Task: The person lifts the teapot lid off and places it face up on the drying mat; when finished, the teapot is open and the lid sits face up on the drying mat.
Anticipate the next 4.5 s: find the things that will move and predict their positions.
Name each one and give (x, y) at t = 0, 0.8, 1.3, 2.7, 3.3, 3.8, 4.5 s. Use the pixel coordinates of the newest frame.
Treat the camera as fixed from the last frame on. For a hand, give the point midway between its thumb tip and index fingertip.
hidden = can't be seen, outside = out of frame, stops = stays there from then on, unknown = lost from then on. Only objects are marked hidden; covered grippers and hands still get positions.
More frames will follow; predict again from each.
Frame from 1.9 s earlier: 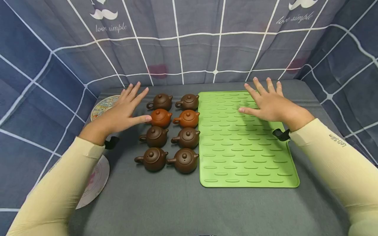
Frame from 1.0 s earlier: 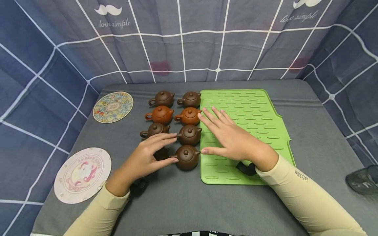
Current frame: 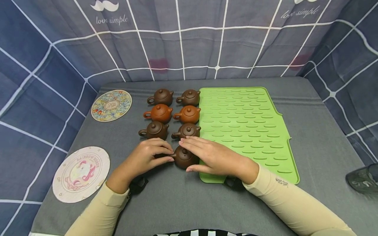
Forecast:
brown clay teapot lid: (184, 153) (185, 153) (184, 153) (228, 132) (263, 134) (273, 151) (271, 158)
right hand: (182, 158) (182, 154) (182, 154) (230, 130) (264, 133) (274, 153) (273, 160)

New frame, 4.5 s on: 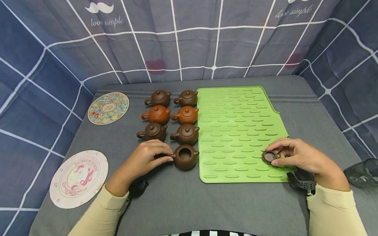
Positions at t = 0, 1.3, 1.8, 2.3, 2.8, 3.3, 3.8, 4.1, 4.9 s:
left hand: (171, 159) (171, 158) (176, 135) stops
right hand: (271, 158) (278, 145) (253, 140) (202, 131) (182, 129) (183, 131) (184, 131) (184, 132) (184, 128)

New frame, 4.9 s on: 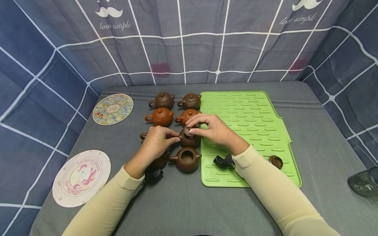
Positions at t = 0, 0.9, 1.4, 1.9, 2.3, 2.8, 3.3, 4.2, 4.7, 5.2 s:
dark brown clay teapot lid: (190, 132) (214, 121) (242, 122) (263, 124) (266, 137) stops
left hand: (178, 138) (179, 138) (179, 138) (179, 138) (179, 138) (179, 138) (179, 138) (179, 138) (176, 136) (172, 117)
right hand: (187, 130) (213, 117) (241, 122) (263, 125) (266, 138) (269, 139) (271, 138) (273, 137) (260, 132) (230, 118)

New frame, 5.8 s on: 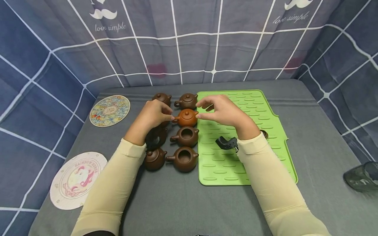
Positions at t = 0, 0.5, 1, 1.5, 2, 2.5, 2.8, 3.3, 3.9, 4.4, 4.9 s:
orange clay teapot lid: (187, 115) (187, 115) (187, 115) (186, 114) (186, 114) (186, 115) (186, 113) (185, 109) (220, 98) (256, 103) (257, 117)
right hand: (196, 111) (190, 109) (188, 111) (185, 110) (183, 112) (183, 111) (183, 109) (184, 105) (221, 95) (251, 102) (256, 117)

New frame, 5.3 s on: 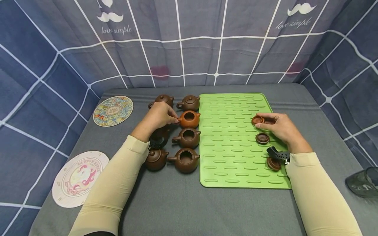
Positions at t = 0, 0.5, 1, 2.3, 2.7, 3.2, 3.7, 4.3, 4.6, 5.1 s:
left hand: (177, 120) (177, 120) (176, 120) (180, 99) (182, 103) (179, 105) stops
right hand: (257, 120) (259, 119) (264, 117) (215, 109) (195, 102) (187, 96) (186, 97) (186, 97) (186, 95) (186, 92)

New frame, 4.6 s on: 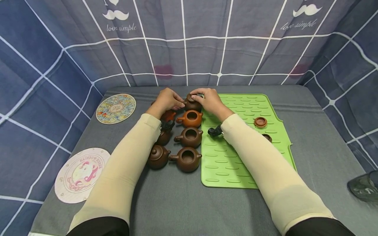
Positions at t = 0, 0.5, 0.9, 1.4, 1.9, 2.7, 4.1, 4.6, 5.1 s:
dark brown clay teapot lid: (191, 98) (191, 95) (193, 96) (204, 97) (226, 94) (254, 102) (255, 105) (255, 105) hidden
right hand: (189, 94) (189, 92) (192, 92) (202, 91) (222, 94) (251, 102) (258, 98) (251, 94) (239, 100)

